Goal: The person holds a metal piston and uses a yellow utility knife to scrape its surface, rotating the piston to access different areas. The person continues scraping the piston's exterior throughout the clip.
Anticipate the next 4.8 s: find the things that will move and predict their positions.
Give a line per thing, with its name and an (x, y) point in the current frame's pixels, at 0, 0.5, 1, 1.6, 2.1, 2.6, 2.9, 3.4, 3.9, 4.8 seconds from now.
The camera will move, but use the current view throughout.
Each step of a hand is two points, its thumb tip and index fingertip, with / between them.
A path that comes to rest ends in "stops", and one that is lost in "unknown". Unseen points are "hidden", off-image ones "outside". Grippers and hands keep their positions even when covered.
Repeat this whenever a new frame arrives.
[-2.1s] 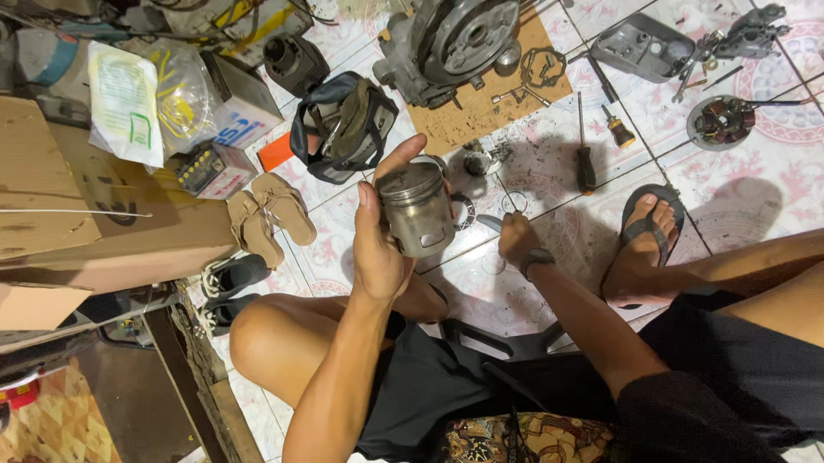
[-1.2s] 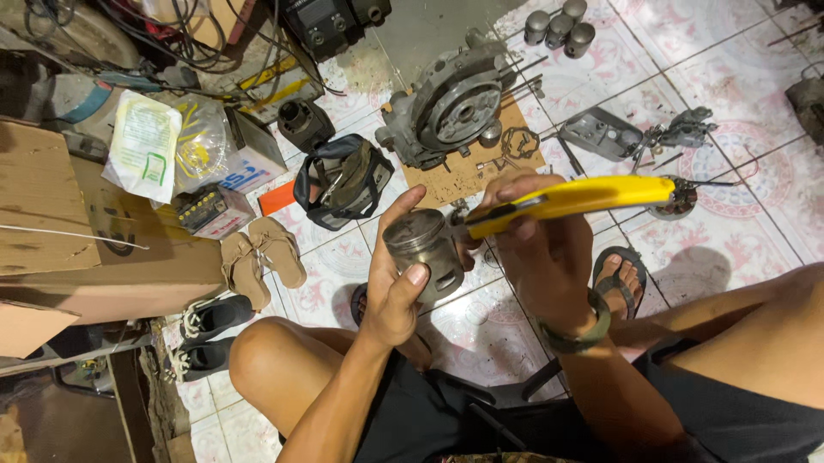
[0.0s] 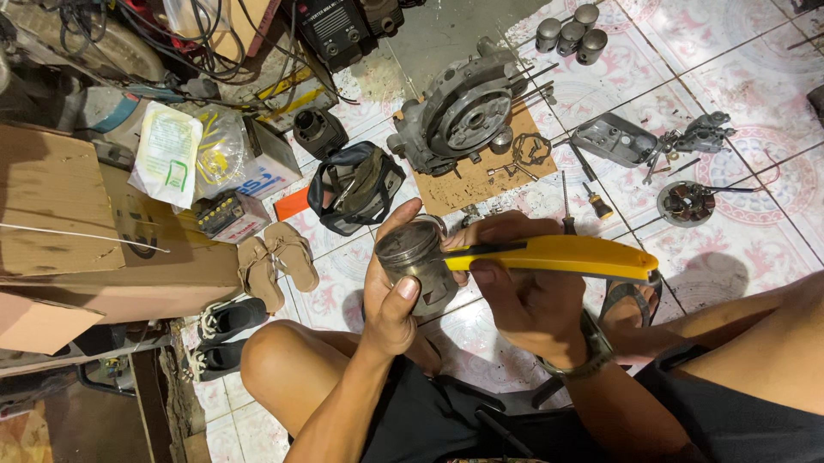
yellow utility knife: (554, 255) (546, 291) (541, 315) (541, 316) (543, 318) (545, 317) (556, 317) (554, 315) (556, 316) (554, 324)
left hand: (417, 293)/(416, 209) (405, 298)/(414, 223) (405, 284)/(420, 213) (407, 281)/(419, 215) (404, 281)/(418, 218) (396, 278)/(422, 220) (400, 280)/(423, 221) (401, 281)/(425, 223) (403, 281)/(424, 222) (409, 287)/(420, 222)
right hand: (481, 267)/(495, 244) (464, 293)/(491, 262) (455, 301)/(469, 277) (457, 302)/(462, 283) (459, 303)/(465, 283) (460, 301)/(468, 282) (471, 302)/(476, 285) (472, 304)/(476, 285) (475, 303)/(480, 287) (473, 311)/(479, 290)

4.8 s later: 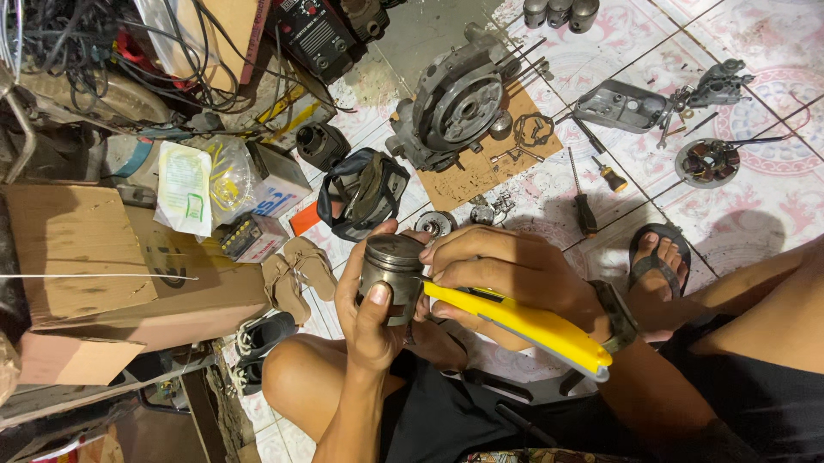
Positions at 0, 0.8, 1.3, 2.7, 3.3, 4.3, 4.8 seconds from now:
yellow utility knife: (518, 322) (525, 322) (526, 321) (527, 320) (537, 308) (534, 321) (534, 319)
left hand: (385, 296)/(396, 229) (388, 299)/(395, 234) (390, 301)/(399, 232) (394, 299)/(392, 233) (389, 306)/(397, 232) (407, 302)/(394, 232) (400, 303)/(394, 232)
right hand: (436, 316)/(440, 295) (444, 314)/(449, 295) (447, 315)/(448, 297) (446, 313)/(447, 296) (454, 312)/(458, 291) (451, 315)/(451, 298) (454, 315)/(454, 297)

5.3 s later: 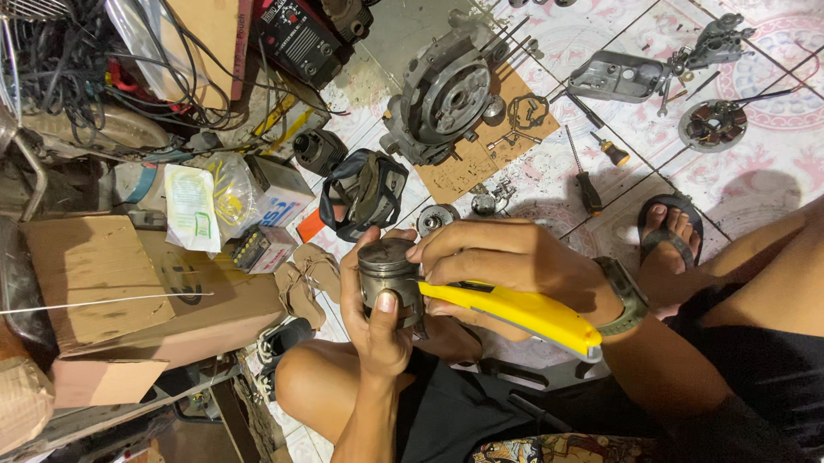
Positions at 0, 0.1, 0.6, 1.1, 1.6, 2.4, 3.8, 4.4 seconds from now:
left hand: (388, 304)/(377, 237) (387, 305)/(374, 239) (381, 308)/(373, 238) (379, 311)/(376, 235) (389, 309)/(367, 241) (398, 300)/(360, 244) (398, 305)/(374, 243) (400, 301)/(369, 242)

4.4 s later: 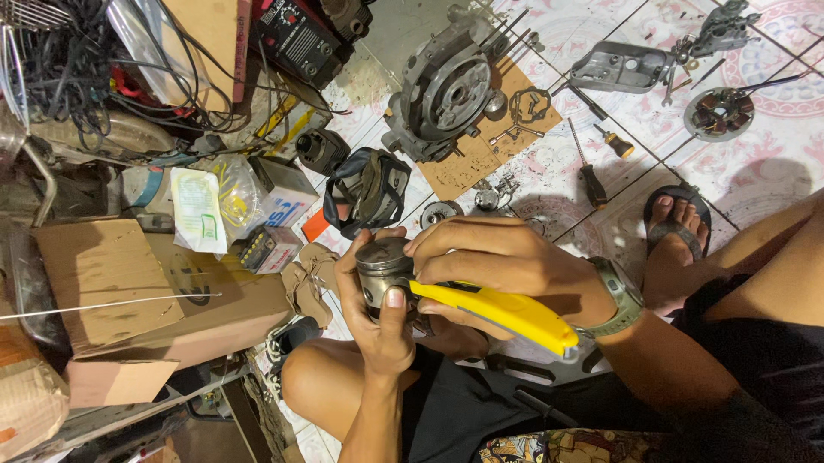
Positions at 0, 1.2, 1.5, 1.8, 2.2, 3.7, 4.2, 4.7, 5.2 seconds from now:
left hand: (398, 298)/(367, 240) (399, 296)/(366, 242) (392, 298)/(359, 242) (390, 301)/(363, 241) (387, 302)/(367, 240) (381, 303)/(365, 236) (373, 310)/(373, 236) (361, 302)/(375, 237) (366, 295)/(382, 226)

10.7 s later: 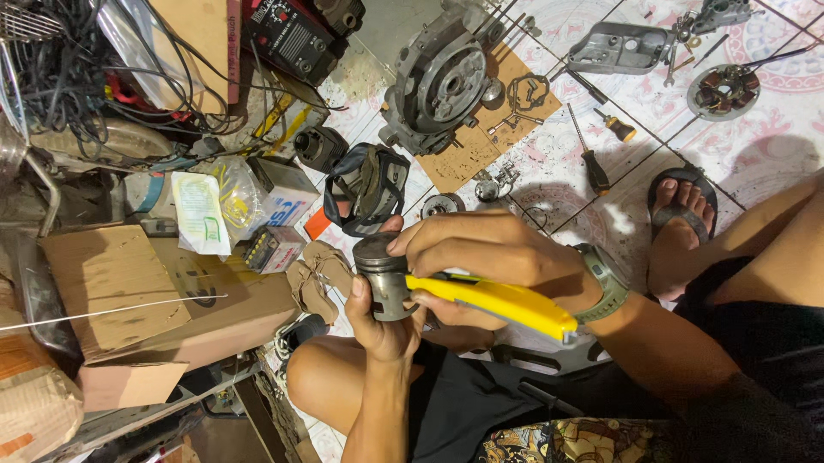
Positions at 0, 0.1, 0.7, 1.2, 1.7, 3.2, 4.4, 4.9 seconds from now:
left hand: (359, 288)/(387, 225) (356, 289)/(386, 228) (350, 286)/(381, 226) (346, 280)/(373, 232) (349, 281)/(375, 231) (360, 286)/(386, 233) (353, 276)/(388, 237) (353, 277)/(387, 227)
right hand: (418, 300)/(418, 293) (416, 303)/(422, 290) (412, 296)/(419, 287) (414, 300)/(416, 288) (414, 300)/(416, 288) (423, 303)/(418, 277) stops

